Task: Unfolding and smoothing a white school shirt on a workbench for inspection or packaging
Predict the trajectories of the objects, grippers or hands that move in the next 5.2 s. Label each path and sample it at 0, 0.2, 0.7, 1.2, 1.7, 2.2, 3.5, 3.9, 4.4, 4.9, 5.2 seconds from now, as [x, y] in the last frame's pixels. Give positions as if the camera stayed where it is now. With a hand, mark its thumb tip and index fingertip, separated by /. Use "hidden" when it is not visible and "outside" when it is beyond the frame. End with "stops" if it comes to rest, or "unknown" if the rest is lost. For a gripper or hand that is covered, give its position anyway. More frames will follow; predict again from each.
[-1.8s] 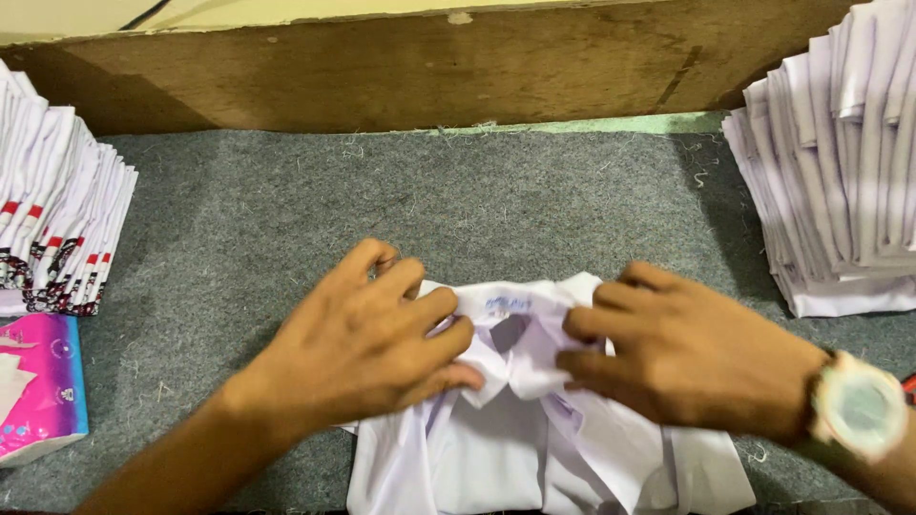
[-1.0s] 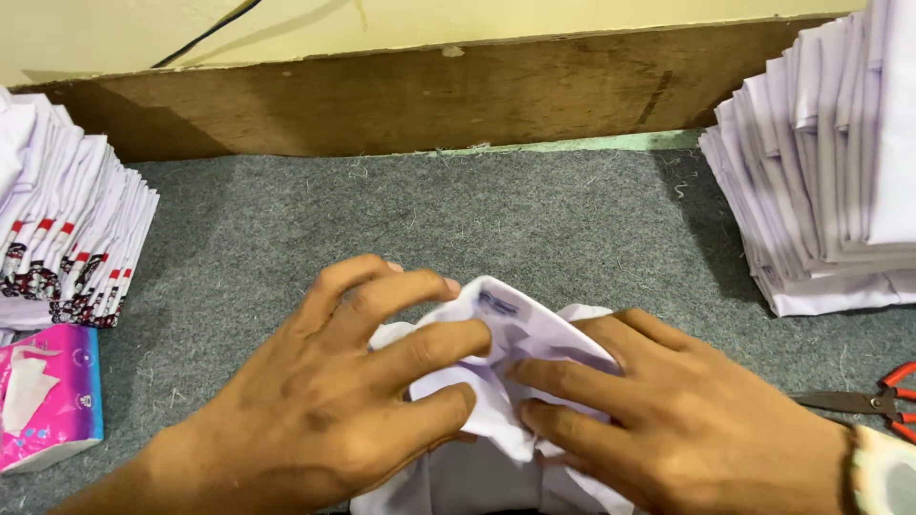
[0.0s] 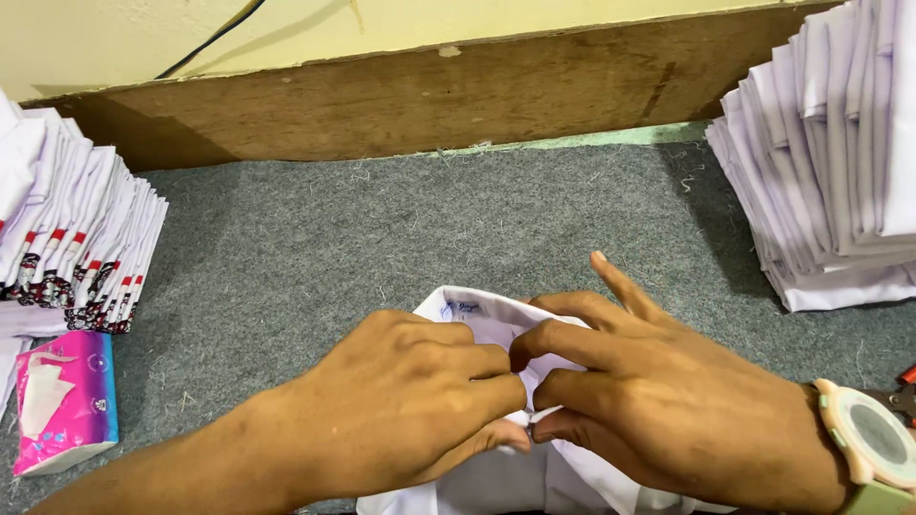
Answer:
white short-sleeved school shirt: [522, 443] [522, 446] [514, 425] [517, 427] [511, 413] [506, 402] [485, 310] [496, 298] [487, 263] stops
left hand: [527, 439]/[482, 408] [522, 425]/[488, 405] [497, 396]/[432, 374] [433, 380]/[439, 347] [421, 377]/[392, 342] [434, 373]/[378, 344] [479, 243]/[436, 206] [505, 188]/[436, 227] [468, 257]/[454, 197] [435, 209]/[431, 195] [445, 220]/[443, 189]
right hand: [537, 436]/[552, 419] [536, 436]/[554, 411] [542, 395]/[582, 380] [592, 442]/[586, 378] [624, 370]/[612, 344] [592, 346]/[594, 335] [500, 288]/[511, 196] [485, 251]/[517, 242] [504, 225]/[573, 197] [531, 215]/[594, 183] [542, 199]/[610, 176]

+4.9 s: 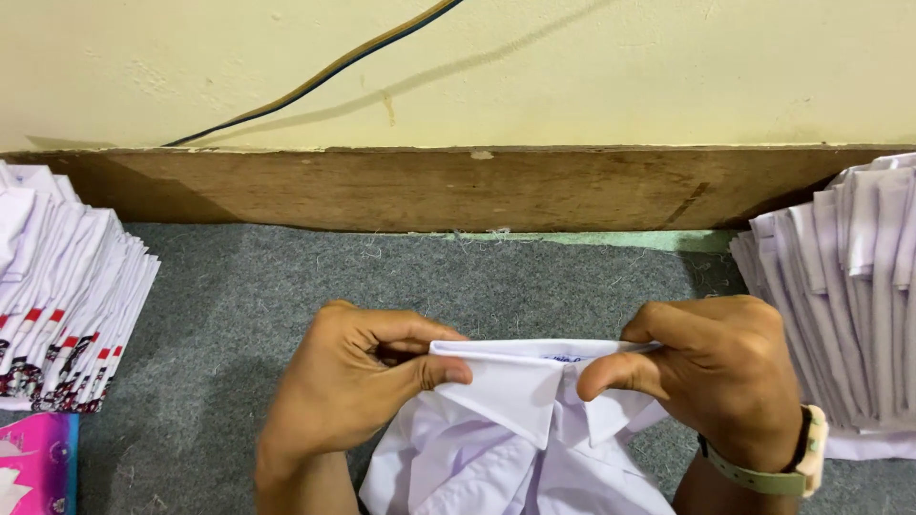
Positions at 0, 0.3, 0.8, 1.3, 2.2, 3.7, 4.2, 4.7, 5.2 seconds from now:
white short-sleeved school shirt: [530, 446] [535, 446] [527, 438] [506, 440] [505, 437] [505, 459] [508, 465] [516, 465] [510, 470]
left hand: [471, 375]/[467, 354] [485, 400]/[480, 347] [502, 393]/[481, 325] [485, 369]/[478, 340] [452, 319]/[452, 314] [450, 390]/[417, 388] [479, 424]/[472, 392] [482, 415]/[451, 374] [477, 389]/[454, 377]
right hand: [578, 390]/[647, 358] [591, 375]/[666, 354] [558, 368]/[630, 348] [597, 368]/[586, 342] [560, 365]/[535, 313] [557, 444]/[572, 432] [582, 452]/[548, 416] [590, 454]/[569, 396] [546, 422]/[549, 386]

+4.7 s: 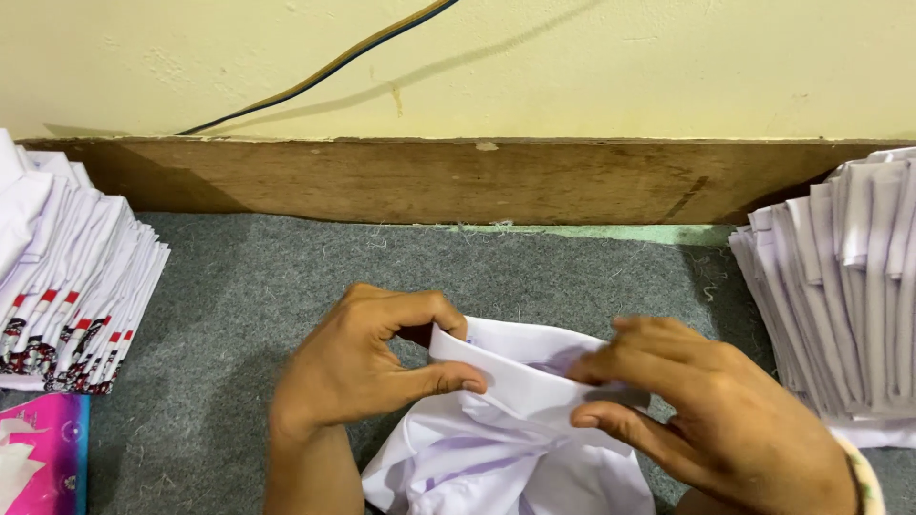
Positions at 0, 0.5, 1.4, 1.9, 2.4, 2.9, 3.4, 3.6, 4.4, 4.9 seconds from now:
white short-sleeved school shirt: [515, 436] [509, 440] [509, 447] [504, 444] [480, 445] [490, 444] [463, 455] [462, 451] [478, 441] [455, 439]
left hand: [484, 389]/[454, 351] [479, 363]/[457, 352] [496, 400]/[426, 385] [482, 402]/[460, 331] [505, 303]/[466, 303] [469, 290]/[475, 277] [436, 255]/[410, 285] [418, 248]/[404, 266] [330, 253]/[354, 325] [251, 252]/[303, 321]
right hand: [586, 427]/[566, 374] [544, 396]/[547, 364] [538, 423]/[550, 401] [538, 418]/[542, 372] [503, 409]/[557, 404] [519, 406]/[571, 403] [489, 416]/[532, 410] [496, 415]/[540, 411] [522, 418]/[562, 401] [506, 417]/[528, 407]

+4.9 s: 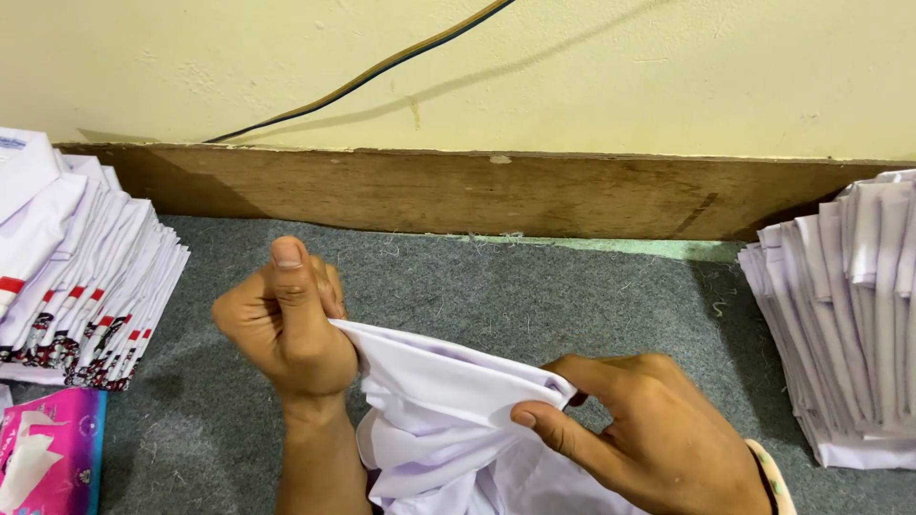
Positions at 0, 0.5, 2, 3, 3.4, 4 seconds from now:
white short-sleeved school shirt: [472, 436] [482, 424] [485, 440] [495, 451] [514, 456] [536, 501]
left hand: [286, 249]/[329, 318] [368, 278]/[420, 276] [439, 323]/[441, 332] [512, 389]/[458, 390] [459, 314]/[464, 310] [434, 441]/[428, 387]
right hand: [521, 418]/[542, 410] [554, 421]/[608, 440] [556, 428]/[554, 417] [542, 418]/[565, 412] [624, 351]/[569, 312] [617, 336]/[612, 325]

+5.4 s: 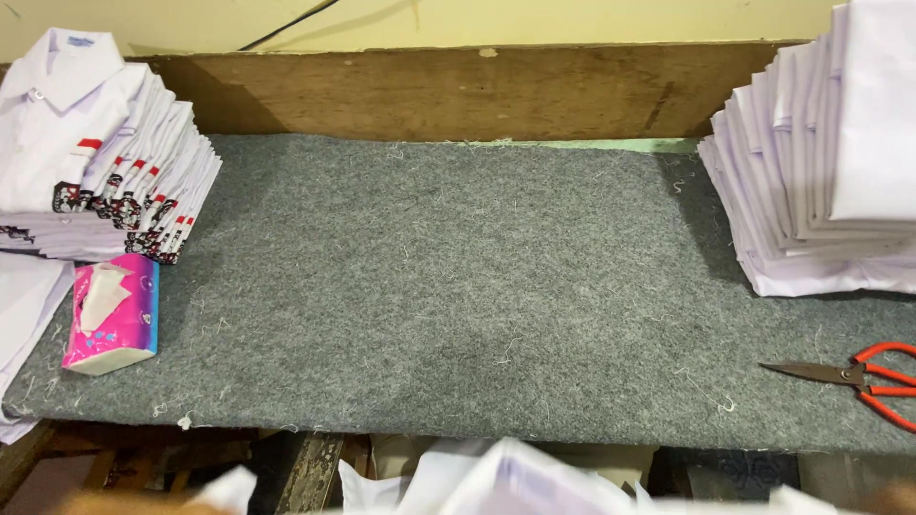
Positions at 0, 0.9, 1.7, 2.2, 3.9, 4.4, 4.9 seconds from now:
white short-sleeved school shirt: [501, 486] [479, 304] [473, 290] [479, 313] [502, 307] [510, 312] [513, 312]
right hand: [863, 470]/[855, 438] [549, 193]/[543, 189] [567, 155]/[572, 137] [595, 193]/[593, 195] [559, 338]/[578, 325] [617, 416]/[637, 418] [628, 433]/[634, 400]

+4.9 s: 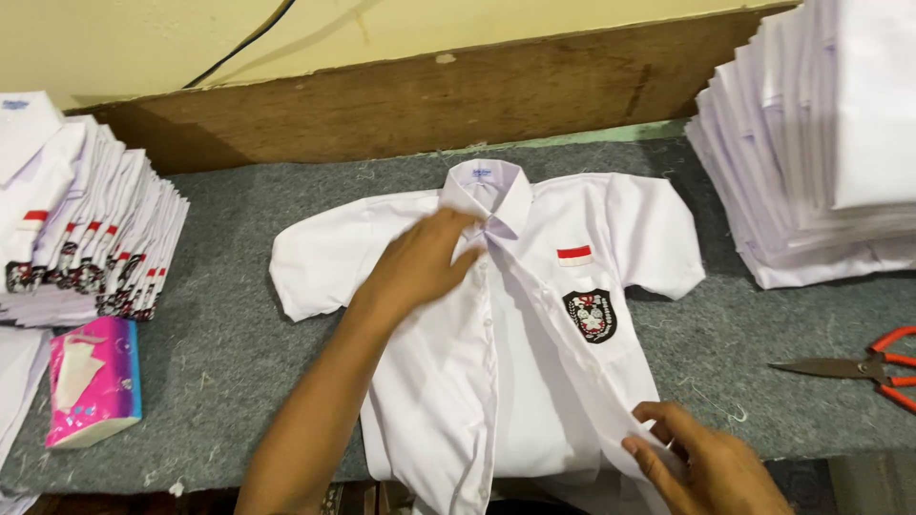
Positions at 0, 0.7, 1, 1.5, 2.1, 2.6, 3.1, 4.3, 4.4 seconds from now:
white short-sleeved school shirt: [501, 336] [496, 324] [497, 324] [487, 318] [482, 291] stops
left hand: [480, 252]/[481, 226] [483, 192]/[485, 193] [484, 177]/[486, 173] [368, 206]/[350, 194] [290, 174]/[286, 182] [398, 392]/[401, 369] [431, 485]/[421, 455] [399, 496]/[374, 497] [408, 498]/[382, 501]
right hand: [634, 454]/[638, 415] [525, 502]/[513, 454] [505, 502]/[490, 465] [652, 237]/[663, 223] [653, 140]/[671, 139] [619, 337]/[613, 332] [588, 467]/[566, 442] [516, 485]/[505, 447] [506, 475]/[499, 430]

